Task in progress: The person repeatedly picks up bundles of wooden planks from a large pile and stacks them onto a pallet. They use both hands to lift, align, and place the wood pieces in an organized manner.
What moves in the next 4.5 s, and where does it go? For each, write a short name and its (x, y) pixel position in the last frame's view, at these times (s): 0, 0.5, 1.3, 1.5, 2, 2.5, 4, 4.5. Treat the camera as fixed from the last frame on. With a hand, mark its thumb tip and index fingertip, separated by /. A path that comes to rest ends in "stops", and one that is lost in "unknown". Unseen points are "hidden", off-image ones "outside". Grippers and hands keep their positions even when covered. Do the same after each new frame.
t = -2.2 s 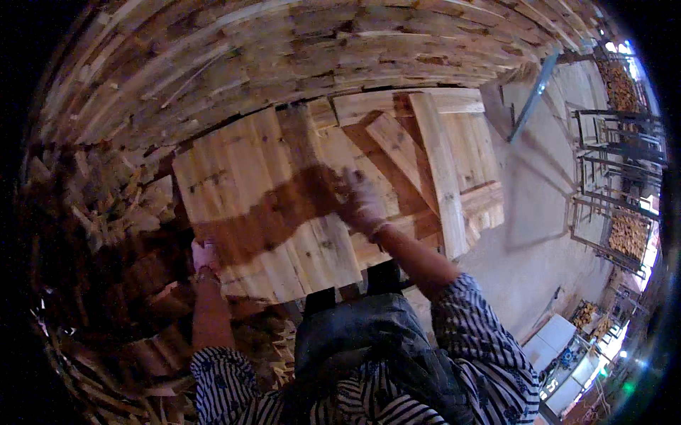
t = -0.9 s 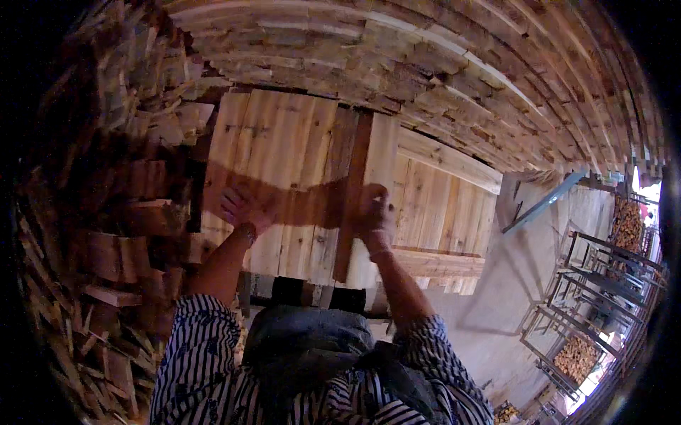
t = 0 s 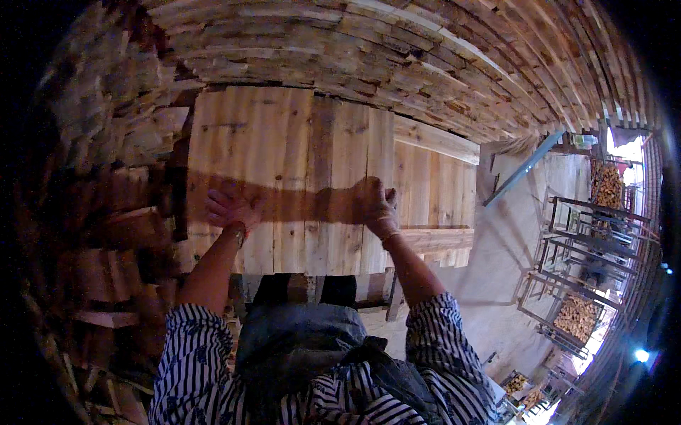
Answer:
pale wooden plank: (378, 186) (301, 399) stops
left hand: (263, 198)/(222, 182) (275, 245)/(256, 233) outside outside outside outside outside outside
right hand: (365, 205)/(373, 185) (325, 309)/(314, 287) outside outside outside outside outside outside

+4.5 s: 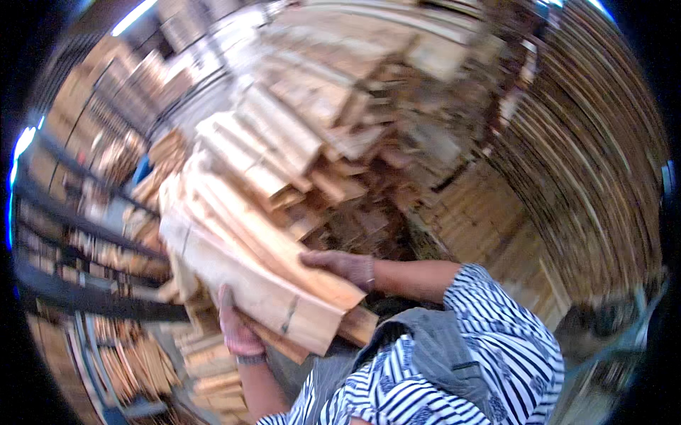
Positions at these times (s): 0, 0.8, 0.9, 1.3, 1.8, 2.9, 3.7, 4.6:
large bundle of wooden planks: (261, 255) (276, 142) (330, 123) (433, 153) (462, 198) (423, 236) (448, 242) (482, 286)
left hand: (225, 287)/(236, 276) (293, 218)/(280, 195) (331, 213)/(317, 184) (397, 210)/(403, 182) (431, 219)/(432, 205) (389, 214)/(381, 194) (405, 218)/(392, 190) (407, 269)/(425, 230)
right hand: (304, 257)/(293, 276) (343, 235)/(353, 186) (372, 232)/(390, 188) (422, 228)/(451, 214) (443, 235)/(475, 235) (456, 264)/(473, 265) (473, 280)/(493, 289) (481, 318)/(503, 323)

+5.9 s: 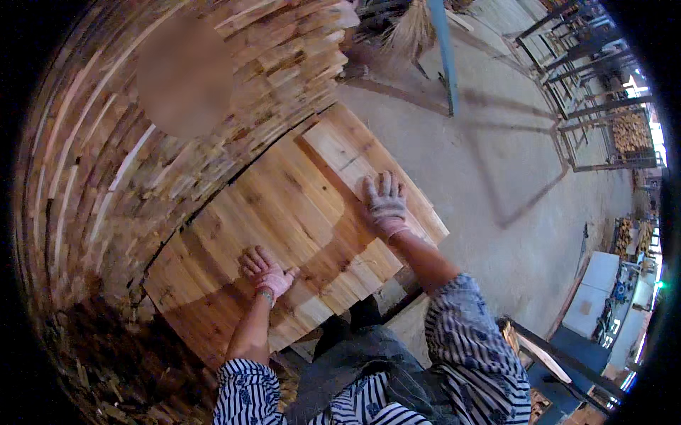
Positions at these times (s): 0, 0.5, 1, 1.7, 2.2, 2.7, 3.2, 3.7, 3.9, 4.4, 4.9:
pale plank with a dark line: (362, 181) (438, 253) (406, 270) (388, 229) (298, 324) (301, 301) (300, 418) outside outside outside outside
left hand: (295, 268)/(256, 243) (295, 273)/(257, 248) (293, 263)/(259, 239) (325, 292)/(320, 265) (290, 313)/(291, 307) (296, 291)/(297, 285) (302, 413)/(302, 400) outside outside outside outside
right hand: (366, 199)/(370, 178) (435, 247)/(444, 230) (408, 257)/(408, 253) (376, 257)/(380, 236) (348, 300)/(337, 282) (346, 268)/(340, 252) (279, 415)/(256, 416) outside outside outside outside

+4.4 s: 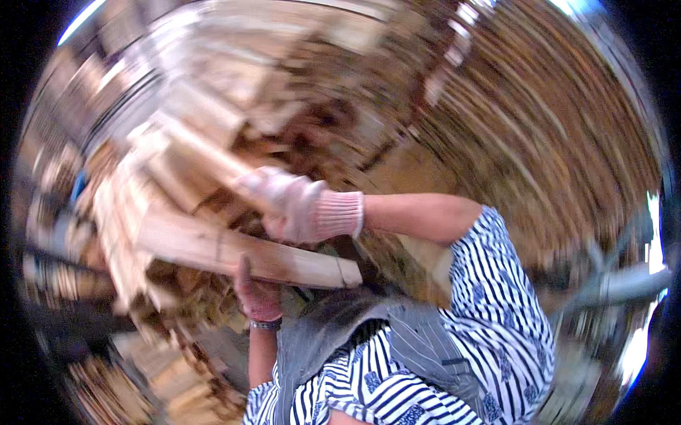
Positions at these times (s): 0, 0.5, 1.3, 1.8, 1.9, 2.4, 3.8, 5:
pale plank with a dark line: (245, 255) (258, 253) (284, 208) (387, 185) (408, 185) (428, 155) (395, 173) (399, 160)
small bundle of wooden planks: (218, 165) (222, 212) (314, 168) (417, 150) (433, 181) (448, 167) hidden hidden
reddish wooden plank: hidden hidden hidden hidden hidden hidden (376, 229) (366, 218)
left hand: (244, 262)/(250, 245) (204, 226)/(225, 214) (323, 219)/(317, 203) (424, 206)/(422, 196) (423, 202)/(422, 196) (441, 198)/(441, 187) (401, 194)/(412, 177) (376, 220)/(387, 212)
right hand: (273, 214)/(247, 183) (248, 223)/(257, 187) (398, 245)/(392, 184) (425, 219)/(456, 186) (420, 216)/(454, 189) (433, 199)/(453, 180) (436, 285)/(454, 271) (421, 290)/(446, 277)

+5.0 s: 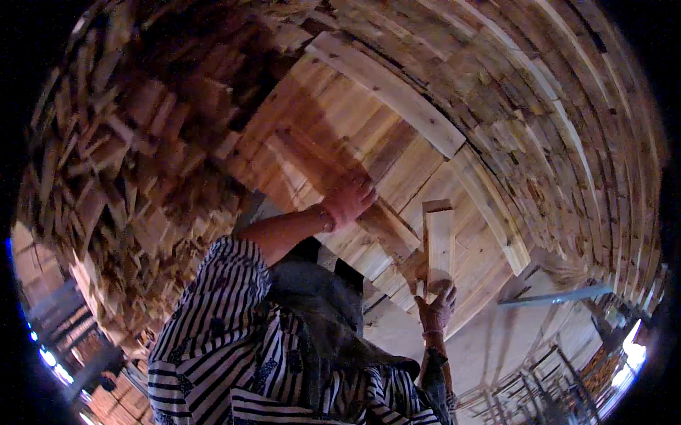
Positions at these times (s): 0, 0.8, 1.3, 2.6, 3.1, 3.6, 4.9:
reddish wooden plank: (343, 197) (304, 199) (341, 180) (292, 211) (278, 208) (273, 199) hidden
light wooden plank: (439, 260) (440, 267) (367, 237) (318, 240) (302, 235) (294, 230) (341, 255)
left hand: (357, 201)/(373, 186) (320, 221)/(338, 199) (370, 248)/(365, 208) (310, 201)/(316, 198) (283, 183)/(287, 176) (280, 180)/(284, 174) (217, 264)/(215, 247)
right hand: (418, 294)/(455, 279) (427, 292)/(455, 276) (364, 294)/(387, 250) (321, 267)/(323, 223) (291, 244)/(289, 211) (282, 246)/(288, 205) (326, 246)/(338, 223)

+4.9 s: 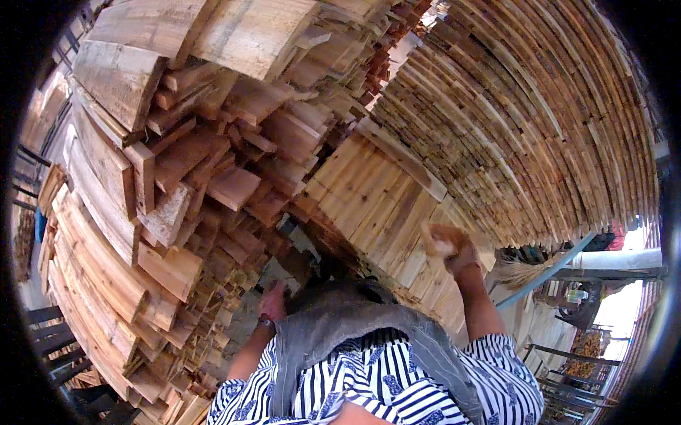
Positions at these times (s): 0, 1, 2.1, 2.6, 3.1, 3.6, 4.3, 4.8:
reddish wooden plank: hidden hidden hidden (389, 245) (359, 232) (356, 236) (353, 240) (347, 241)
light wooden plank: (442, 242) (276, 223) (386, 252) (402, 252) (428, 263) (427, 265) (432, 302) (432, 294)
left hand: (284, 294)/(280, 278) (274, 277)/(271, 271) (313, 279)/(315, 266) (404, 227)/(399, 223) (377, 256)/(394, 230) (369, 244)/(383, 234) (354, 244)/(369, 234) (363, 246)/(367, 234)
right hand: (439, 234)/(431, 229) (305, 217)/(303, 208) (389, 237)/(376, 235) (406, 258)/(405, 246) (433, 291)/(450, 270) (425, 280)/(440, 266) (440, 318)/(445, 294) (437, 311)/(441, 284)

